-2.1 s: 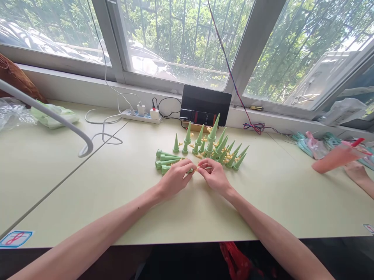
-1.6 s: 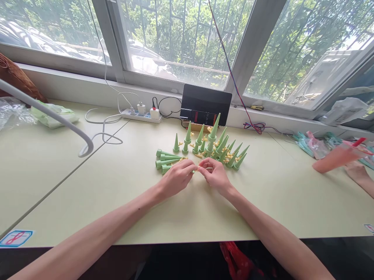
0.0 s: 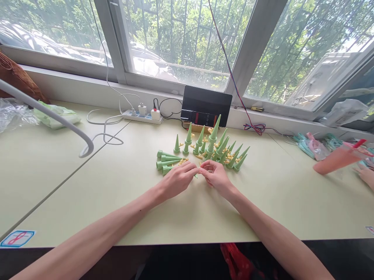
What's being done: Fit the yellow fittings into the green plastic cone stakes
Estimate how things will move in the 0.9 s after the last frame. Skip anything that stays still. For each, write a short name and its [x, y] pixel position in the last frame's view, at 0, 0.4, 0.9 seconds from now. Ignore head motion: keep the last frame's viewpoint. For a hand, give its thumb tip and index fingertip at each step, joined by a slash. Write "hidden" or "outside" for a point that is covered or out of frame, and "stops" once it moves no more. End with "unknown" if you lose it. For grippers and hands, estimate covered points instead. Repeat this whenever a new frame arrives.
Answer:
left hand: [191, 172]/[198, 176] [193, 171]/[199, 173] [195, 172]/[198, 168]

